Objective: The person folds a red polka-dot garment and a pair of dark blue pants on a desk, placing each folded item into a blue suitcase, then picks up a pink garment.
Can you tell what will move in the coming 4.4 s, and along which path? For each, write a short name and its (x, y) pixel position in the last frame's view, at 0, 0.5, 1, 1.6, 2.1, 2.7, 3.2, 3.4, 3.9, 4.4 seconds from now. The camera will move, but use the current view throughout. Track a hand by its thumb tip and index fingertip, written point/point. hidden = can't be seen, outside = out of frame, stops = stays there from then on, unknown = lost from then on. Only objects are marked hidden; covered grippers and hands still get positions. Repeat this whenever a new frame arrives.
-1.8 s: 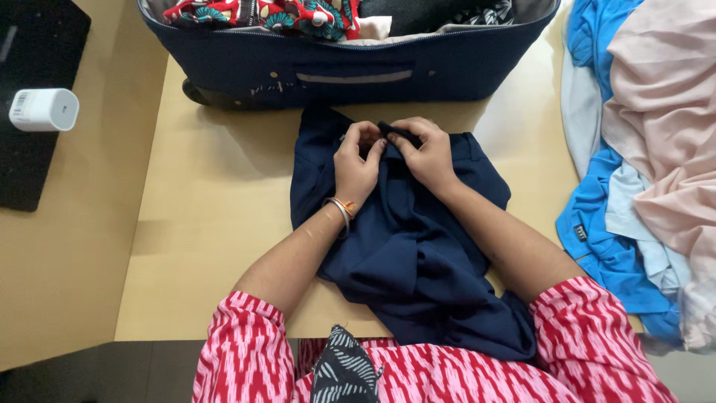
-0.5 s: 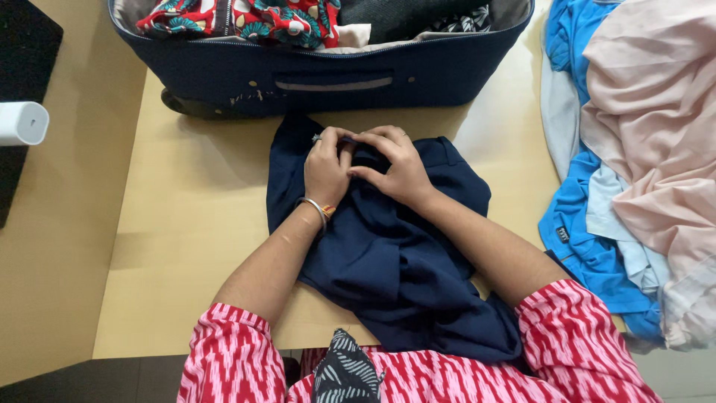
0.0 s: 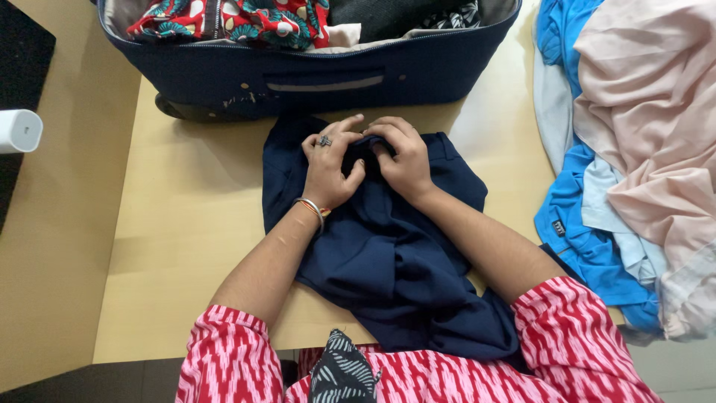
dark blue pants: (380, 241) (378, 239) (381, 242) (375, 232) (325, 235) (313, 235) (333, 225) (321, 207) (292, 202) (302, 195)
left hand: (360, 163)/(358, 139) (356, 152)/(358, 134) (363, 158)/(359, 131) (327, 122)/(314, 123) (179, 145)/(175, 148) (335, 167)/(340, 143) (304, 155)/(285, 132) (281, 151)/(254, 126) (217, 142)/(185, 123) (214, 139)/(179, 116)
right hand: (377, 146)/(371, 133) (371, 148)/(365, 136) (374, 147)/(367, 137) (379, 130)/(381, 114) (412, 235)/(424, 195) (452, 307)/(453, 300) (527, 201)/(535, 177) (512, 162)/(504, 134) (516, 123)/(504, 105) (656, 60)/(663, 41)

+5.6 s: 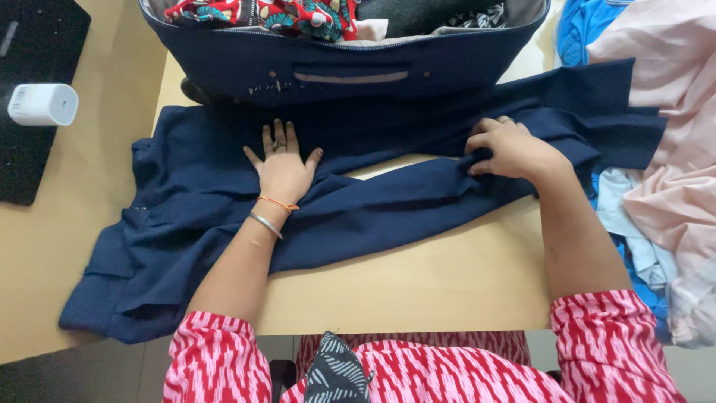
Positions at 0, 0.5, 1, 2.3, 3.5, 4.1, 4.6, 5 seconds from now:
dark blue pants: (336, 196) (332, 190) (344, 191) (350, 198) (347, 203) (356, 198) stops
left hand: (319, 150)/(286, 123) (335, 132)/(309, 110) (308, 134)/(309, 121) (357, 258)/(369, 199) (232, 132)/(234, 114) (231, 142)/(217, 126) (146, 104)/(131, 88) (146, 109)/(138, 92)
right hand: (471, 171)/(466, 150) (568, 199)/(549, 186) (605, 142)/(620, 120) unknown

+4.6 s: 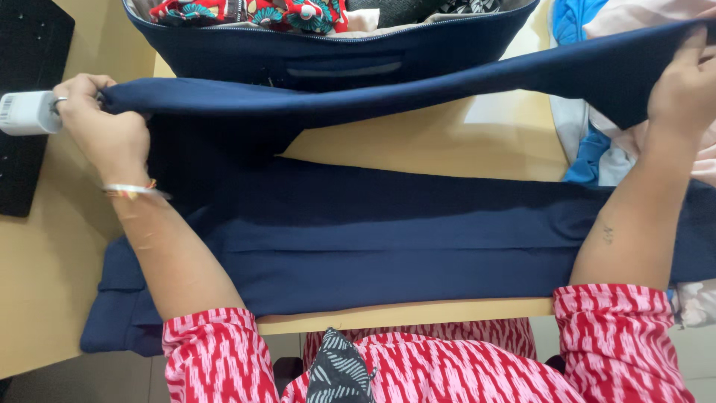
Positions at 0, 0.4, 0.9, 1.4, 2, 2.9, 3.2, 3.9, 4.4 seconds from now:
dark blue pants: (352, 196) (354, 201) (362, 198) (365, 200) (374, 201) (377, 218) (373, 228) (339, 167) (340, 171)
left hand: (132, 112)/(115, 98) (133, 118)/(123, 101) (177, 140)/(152, 117) (199, 154)/(173, 124) (339, 174)/(335, 147) (304, 177)/(313, 169) (332, 225)/(332, 202) (289, 166)/(268, 125) (303, 192)/(302, 182)
right hand: (698, 37)/(671, 55) (602, 130)/(600, 125) (566, 137)/(580, 122) (649, 79)/(666, 66) (667, 80)/(689, 64) unknown

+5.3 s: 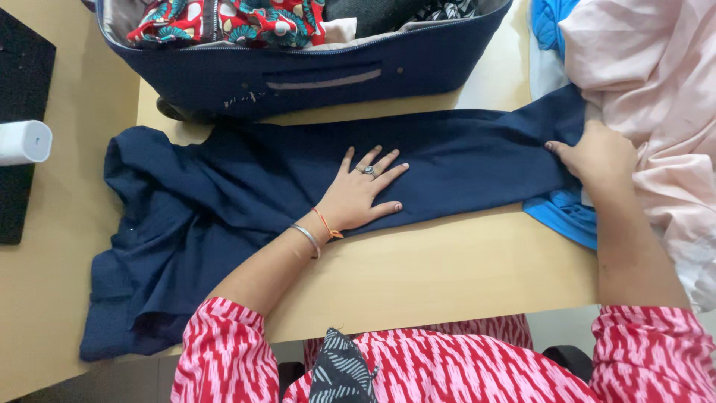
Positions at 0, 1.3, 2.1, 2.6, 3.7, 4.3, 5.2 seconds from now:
dark blue pants: (324, 185) (418, 159) (405, 186) (408, 185) (400, 173) (387, 178) (385, 175)
left hand: (401, 208)/(405, 165) (470, 175)/(462, 127) (287, 159)/(245, 136) (315, 152)/(318, 127) (304, 166)/(262, 154) (209, 202)/(212, 203) (414, 182)/(409, 132)
right hand: (551, 145)/(590, 134) (703, 84)/outside (379, 204)/(387, 161) (369, 156)/(397, 108) (340, 224)/(321, 214) (349, 227)/(330, 208) (429, 157)/(433, 129)

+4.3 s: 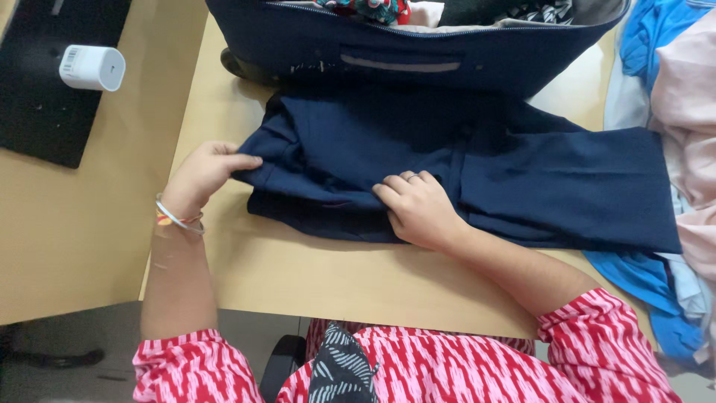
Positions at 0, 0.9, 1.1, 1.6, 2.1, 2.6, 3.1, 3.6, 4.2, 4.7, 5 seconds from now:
dark blue pants: (442, 168) (435, 165) (395, 165) (412, 161) (441, 160) (432, 157) (430, 168) (433, 174) (440, 171) (488, 161) (523, 162)
left hand: (259, 160)/(260, 161) (465, 177)/(470, 125) (430, 174)/(431, 120) (435, 177)/(435, 121) (527, 164)/(542, 151) (517, 173)/(533, 153) (456, 177)/(455, 158) (447, 139)/(445, 114) (461, 151)/(460, 127) (438, 166)/(438, 131) (451, 143)/(460, 131)
right hand: (393, 211)/(377, 187) (485, 155)/(496, 126) (514, 143)/(544, 110) (610, 136)/(596, 128) (504, 161)/(494, 132) (491, 153)/(486, 123) (483, 163)/(493, 120) (476, 169)/(488, 122) (551, 150)/(562, 154) (618, 136)/(616, 119) (646, 117)/(647, 88)

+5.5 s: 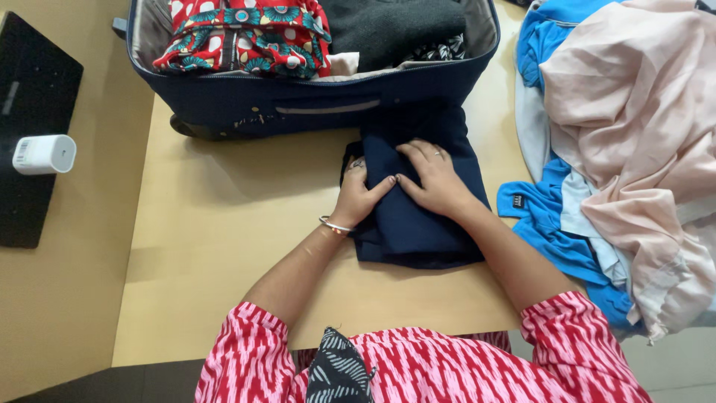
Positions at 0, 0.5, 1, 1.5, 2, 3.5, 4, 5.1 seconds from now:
dark blue pants: (416, 190) (408, 182) (406, 196) (409, 195) (429, 41) outside outside (379, 16)
left hand: (393, 179)/(388, 168) (370, 169)/(352, 153) (387, 195)/(346, 161) (381, 188)/(358, 161) (367, 20)/outside (365, 63)/outside (348, 57)/outside (365, 43)/(348, 13)
right hand: (399, 179)/(400, 146) (433, 154)/(465, 122) (423, 166)/(454, 132) (423, 168)/(452, 137) (490, 52)/outside (420, 59)/outside (420, 65)/outside (405, 4)/outside

